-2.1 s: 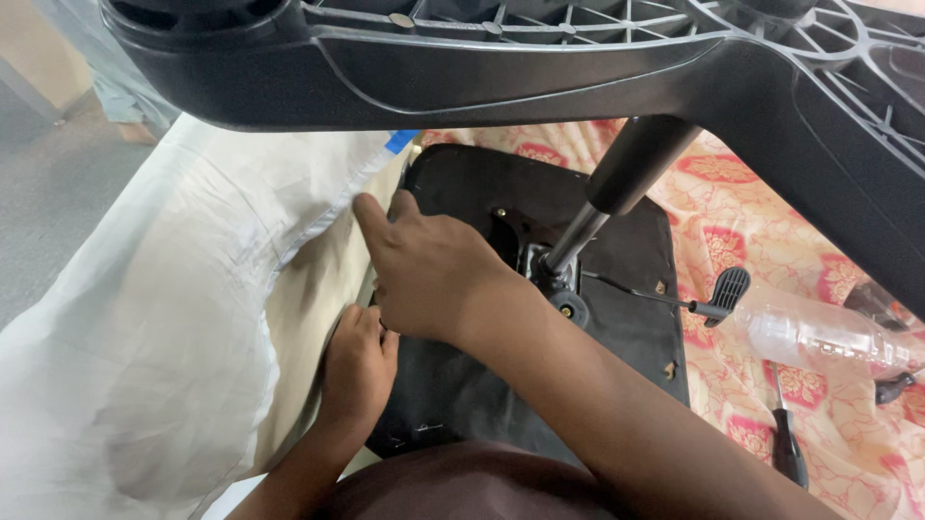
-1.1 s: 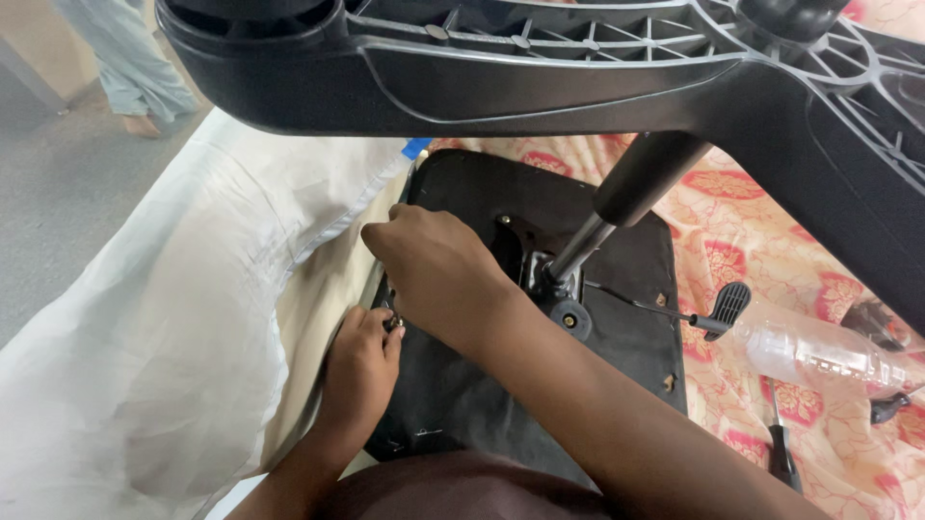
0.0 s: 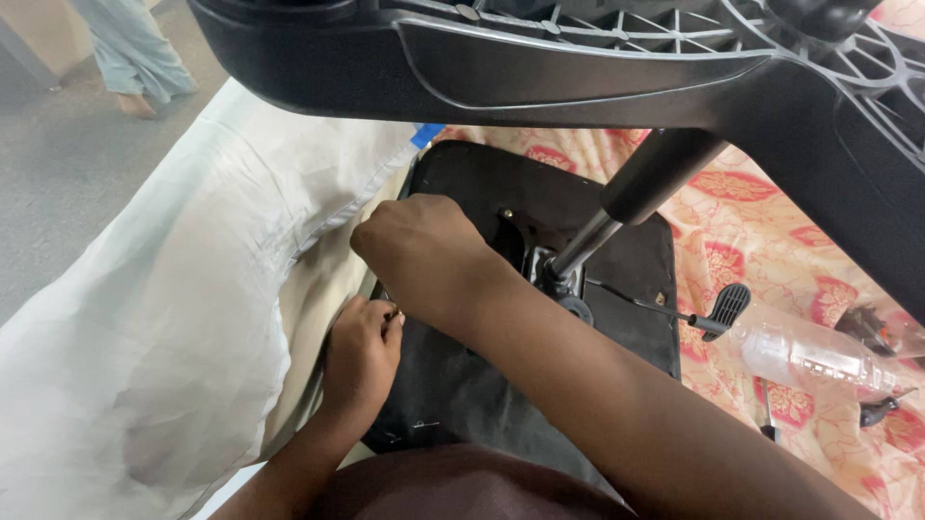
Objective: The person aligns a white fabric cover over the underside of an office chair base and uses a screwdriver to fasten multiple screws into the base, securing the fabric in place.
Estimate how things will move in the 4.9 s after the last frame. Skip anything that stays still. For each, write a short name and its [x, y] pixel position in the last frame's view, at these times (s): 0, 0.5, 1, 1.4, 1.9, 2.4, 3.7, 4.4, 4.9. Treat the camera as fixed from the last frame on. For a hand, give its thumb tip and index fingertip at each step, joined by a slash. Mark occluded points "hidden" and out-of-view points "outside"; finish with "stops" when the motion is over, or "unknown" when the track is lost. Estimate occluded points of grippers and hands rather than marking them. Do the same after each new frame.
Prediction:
black-handled screwdriver: hidden hidden hidden [383, 293] [383, 303] [439, 278] [694, 292] [614, 312] [567, 297]
silver screw: [392, 315] [392, 320] [392, 326] [392, 330] [392, 323] [412, 320] stops
silver screw: hidden hidden [567, 431] [567, 431] [567, 431] [567, 431] hidden [493, 329] [479, 283]
left hand: [400, 316]/[391, 319] [396, 316]/[392, 305] [411, 308]/[399, 309] [394, 335]/[390, 314] [399, 335]/[382, 321] [397, 337]/[386, 320] [579, 373]/[582, 374] [469, 315]/[472, 305] [462, 266]/[466, 253]
right hand: [393, 267]/[389, 263] [384, 298]/[370, 290] [392, 291]/[390, 271] [400, 282]/[388, 277] [383, 282]/[394, 265] [431, 276]/[456, 258] [713, 290]/[749, 252] [624, 309]/[658, 265] [558, 314]/[579, 261]

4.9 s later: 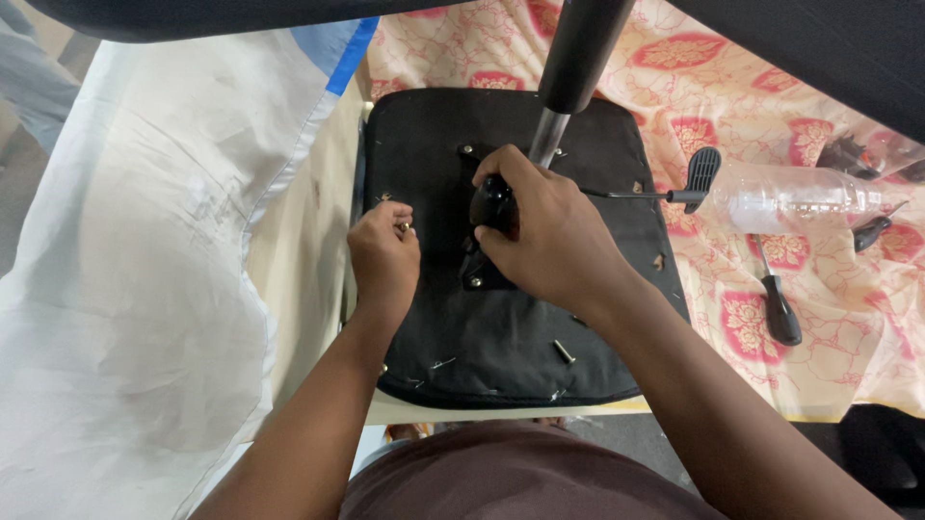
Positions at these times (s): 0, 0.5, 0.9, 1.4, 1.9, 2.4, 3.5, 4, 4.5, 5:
black-handled screwdriver: [487, 217] [487, 195] [422, 161] [390, 147] [389, 141] [395, 138] [381, 151] [399, 150] [410, 146] [411, 146]
silver screw: [406, 227] [384, 218] [381, 207] [381, 192] [378, 193] [386, 202] [375, 211] hidden hidden hidden
left hand: [407, 224]/[407, 210] [380, 216]/[381, 202] [378, 203]/[385, 192] [393, 199]/[392, 197] [387, 197]/[384, 190] [388, 205]/[386, 198] [390, 211]/[372, 197] [374, 219]/[374, 225] [391, 216]/[394, 217] [398, 208]/[391, 203]
right hand: [484, 235]/[489, 178] [487, 202]/[495, 151] [425, 160]/[429, 114] [395, 127]/[406, 127] [394, 119]/[404, 118] [409, 121]/[396, 83] [369, 127]/[369, 100] [399, 129]/[402, 105] [408, 129]/[414, 102] [409, 119]/[409, 106]

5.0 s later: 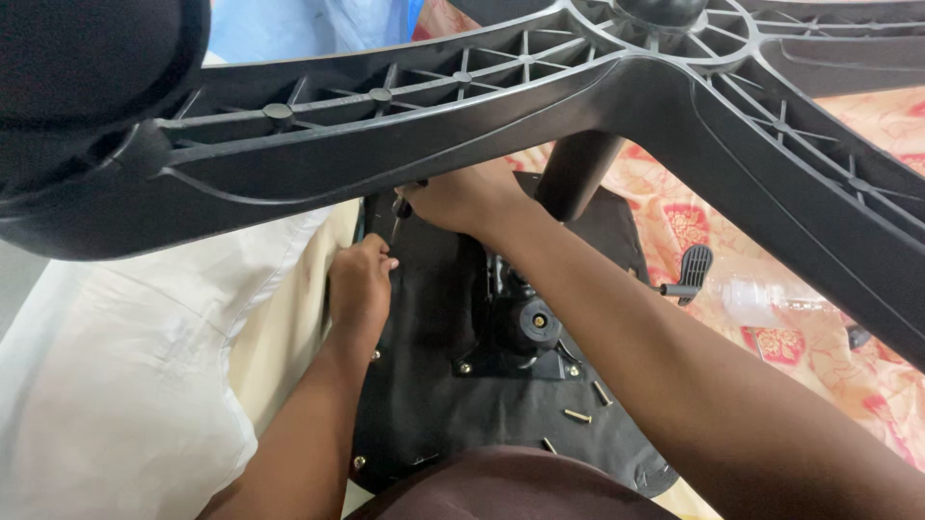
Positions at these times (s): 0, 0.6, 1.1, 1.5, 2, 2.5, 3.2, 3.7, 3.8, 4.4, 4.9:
black-handled screwdriver: [402, 208] [397, 210] [386, 210] [383, 209] [376, 227] [372, 220] [381, 215] [381, 213] [380, 227] [381, 219] [382, 232]
right hand: [399, 184]/[401, 169] [398, 192]/[402, 172] [377, 176]/[375, 168] [373, 181]/[372, 172] [369, 180]/[369, 174] [362, 177]/[356, 170] [373, 165]/[374, 166] [377, 174]/[365, 153] [372, 180]/[373, 178] [414, 143]/[420, 121] [358, 176]/[362, 172]

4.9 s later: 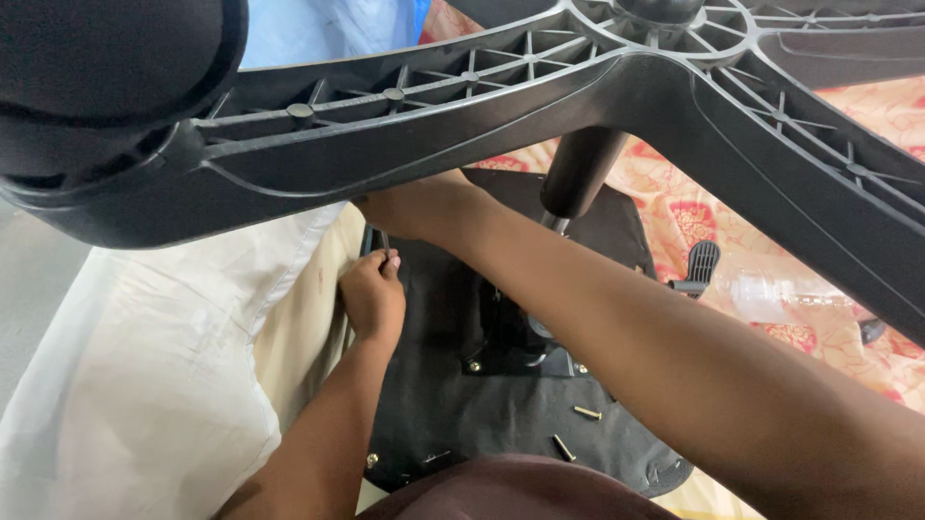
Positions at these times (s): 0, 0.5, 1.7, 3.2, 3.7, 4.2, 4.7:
black-handled screwdriver: [384, 238] [383, 231] [381, 232] [386, 238] [383, 234] [395, 219] [383, 233]
right hand: [359, 186]/[362, 182] [356, 174]/[350, 158] [355, 172]/[352, 162] [356, 185]/[359, 187] [352, 184]/[358, 172] [380, 168]/[385, 164] [370, 177]/[368, 174]

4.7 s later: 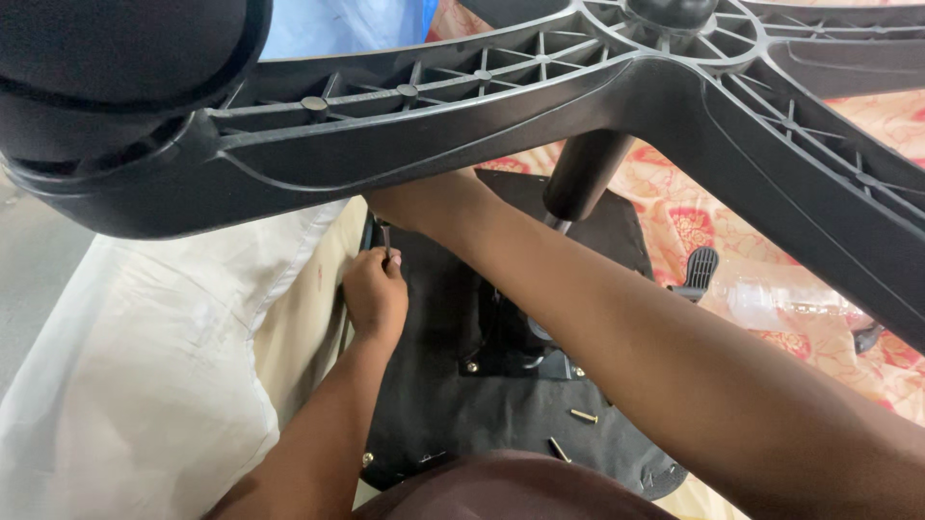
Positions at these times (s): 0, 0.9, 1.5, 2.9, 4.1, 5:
right hand: [374, 174]/[372, 171] [365, 181]/[360, 167] [381, 183]/[380, 172] [370, 197]/[375, 194] [358, 177]/[361, 176] [384, 199]/[378, 192]

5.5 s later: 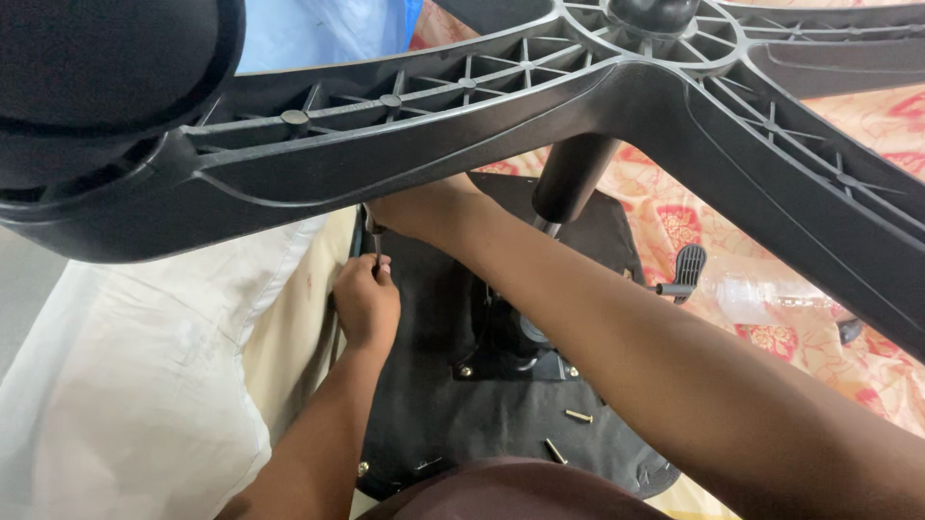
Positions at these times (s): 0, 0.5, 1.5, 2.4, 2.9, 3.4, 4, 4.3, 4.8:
right hand: [382, 200]/[386, 191] [360, 183]/[356, 175] [360, 195]/[364, 193] [358, 184]/[365, 185] [377, 178]/[394, 188] [365, 188]/[370, 184] [385, 177]/[395, 160] [363, 194]/[369, 187] [373, 197]/[376, 191]

